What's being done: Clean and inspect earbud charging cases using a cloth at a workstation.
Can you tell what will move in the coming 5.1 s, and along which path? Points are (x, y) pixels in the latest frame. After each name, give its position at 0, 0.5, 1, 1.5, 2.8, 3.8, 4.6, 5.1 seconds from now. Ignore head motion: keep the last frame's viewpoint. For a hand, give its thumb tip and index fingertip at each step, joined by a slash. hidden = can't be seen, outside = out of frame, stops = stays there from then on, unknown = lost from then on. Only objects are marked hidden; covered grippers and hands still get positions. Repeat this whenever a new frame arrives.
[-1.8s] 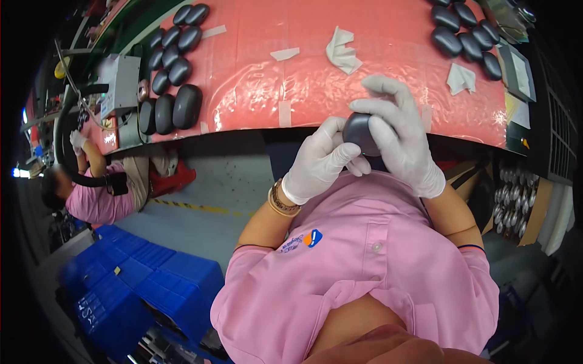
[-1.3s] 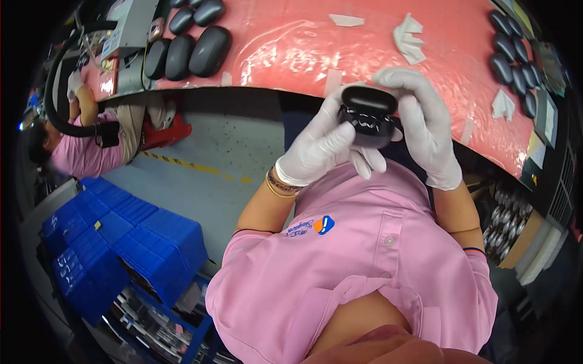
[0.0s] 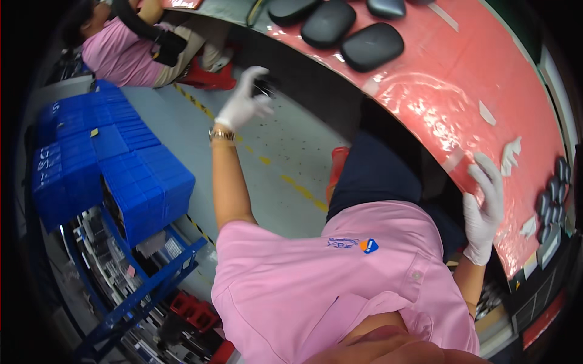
dark gray earbud charging case: (263, 87) (299, 100) (366, 131) (485, 160) (477, 175) (476, 178) (491, 150) (493, 151)
white cleaning cloth: (510, 156) (510, 156) (510, 156) (510, 156) hidden hidden (507, 187) (509, 232)
left hand: (268, 102)/(264, 72) (198, 53)/(202, 47) (359, 165)/(374, 94) (485, 170)/(489, 157) (479, 196)/(483, 160) (479, 198)/(481, 165) (492, 172)/(497, 135) (492, 173)/(498, 135)
right hand: (464, 192)/(469, 168) (491, 196)/(497, 176) (531, 196)/(534, 183) (518, 164)/(521, 151) (483, 192)/(481, 178) (485, 186)/(481, 173) (514, 186)/(517, 174) (523, 221)/(526, 219)

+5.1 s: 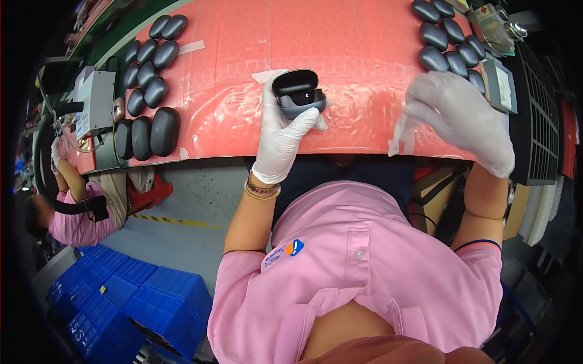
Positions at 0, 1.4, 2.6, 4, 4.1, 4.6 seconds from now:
dark gray earbud charging case: (300, 95) (330, 127) (328, 124) (321, 125) (318, 124) (319, 117)
white cleaning cloth: (398, 136) (365, 119) (334, 127) (326, 144) (324, 142) (315, 136)
left hand: (316, 111)/(296, 77) (337, 165)/(319, 89) (333, 150)/(322, 103) (337, 150)/(311, 108) (337, 150)/(306, 103) (334, 142)/(304, 95)
right hand: (413, 107)/(416, 101) (381, 128)/(367, 113) (351, 146)/(331, 126) (341, 167)/(323, 140) (339, 166)/(320, 138) (335, 159)/(314, 133)

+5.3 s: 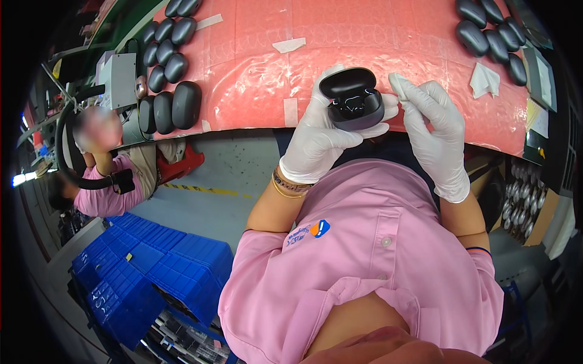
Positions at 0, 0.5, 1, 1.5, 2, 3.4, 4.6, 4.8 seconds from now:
dark gray earbud charging case: (353, 99) (353, 97) (352, 95) (361, 86) (330, 87) (524, 121) (518, 101) (518, 101)
white cleaning cloth: (397, 86) (398, 88) (400, 89) (366, 82) (400, 56) (404, 47) stops
dark gray earbud charging case: hidden hidden hidden hidden hidden outside (388, 146) (390, 148)
left hand: (363, 142)/(355, 71) (364, 130)/(334, 67) (352, 112)/(339, 75) (338, 83)/(357, 67) (293, 75)/(350, 75) outside (379, 164)/(376, 132) (379, 163)/(374, 135)
right hand: (411, 107)/(394, 78) (405, 106)/(396, 81) (407, 105)/(396, 79) (378, 104)/(361, 81) (415, 86)/(404, 56) (519, 134)/(529, 124) (413, 139)/(400, 125) (408, 136)/(404, 124)

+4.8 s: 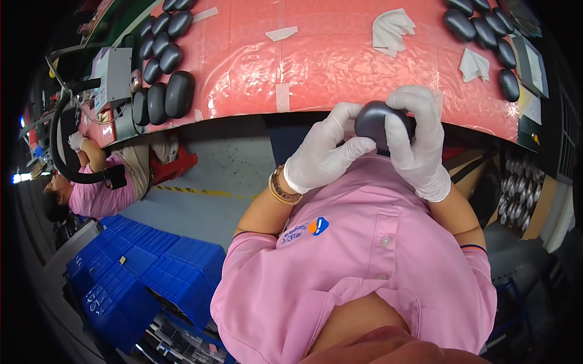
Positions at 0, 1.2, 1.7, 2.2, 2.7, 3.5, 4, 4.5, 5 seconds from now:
white cleaning cloth: (392, 32) (392, 32) (386, 31) (364, 47) (358, 52) (350, 60) (354, 71) (372, 74) (396, 61)
dark gray earbud charging case: (382, 126) (143, 159) (200, 145) (347, 73) (347, 83) (345, 79) (343, 86) (343, 84) (330, 48)
left hand: (371, 142)/(365, 117) (147, 157)/(139, 156) (196, 166)/(195, 116) (342, 71)/(361, 72) (352, 89)/(360, 65) (337, 73)/(359, 69) (349, 89)/(356, 64) (352, 103)/(348, 63) (357, 71)/(307, 23)
right hand: (398, 111)/(394, 99) (385, 68)/(374, 65) (406, 29)/(401, 13) (392, 52)/(362, 40) (379, 78)/(368, 69) (382, 84)/(350, 56) (374, 84)/(356, 68) (394, 92)/(386, 83) (418, 60)/(406, 43)

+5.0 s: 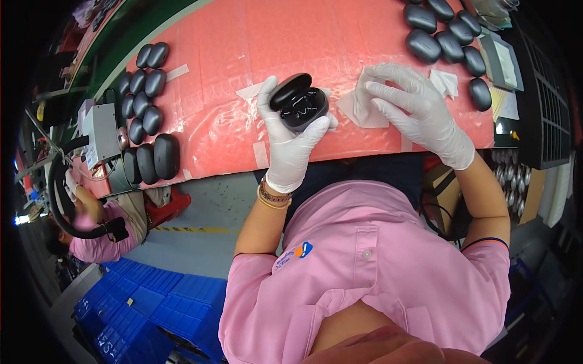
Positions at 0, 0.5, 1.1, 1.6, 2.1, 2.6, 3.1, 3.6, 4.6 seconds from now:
white cleaning cloth: (364, 102) (363, 99) (374, 98) (362, 98) (350, 98) (336, 98) (343, 105) (367, 105) (329, 133)
dark gray earbud charging case: (300, 103) (307, 108) (306, 103) (297, 109) (309, 102) (324, 106) (329, 109) (329, 112) (332, 108)
left hand: (328, 123)/(275, 79) (338, 130)/(287, 83) (331, 129)/(280, 78) (325, 130)/(280, 84) (333, 122)/(288, 78) (343, 130)/(306, 82) (339, 129)/(315, 88) (341, 130)/(319, 91) (349, 133)/(317, 99)
right hand: (386, 96)/(372, 83) (395, 97)/(399, 92) (385, 113)/(374, 90) outside unknown

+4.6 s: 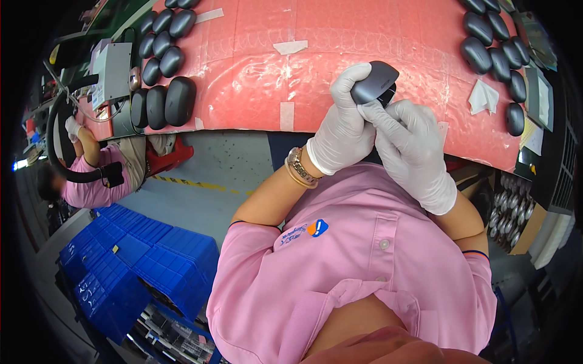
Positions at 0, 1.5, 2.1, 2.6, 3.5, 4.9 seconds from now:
white cleaning cloth: (368, 110) (404, 96) (381, 121) (394, 50) stops
dark gray earbud charging case: (374, 86) (385, 93) (369, 99) (386, 107) (407, 110) (506, 129)
dark gray earbud charging case: (182, 23) (182, 23) (182, 23) (182, 23) (182, 23) (390, 133)
left hand: (384, 116)/(364, 72) (359, 91)/(363, 60) (377, 131)/(353, 73) (379, 133)/(362, 75) (360, 106)/(356, 71) (375, 157)/(372, 128)
right hand: (380, 128)/(368, 104) (404, 107)/(403, 76) (399, 130)/(371, 119) (385, 107)/(377, 76) (416, 124)/(414, 91) (399, 134)/(391, 103)

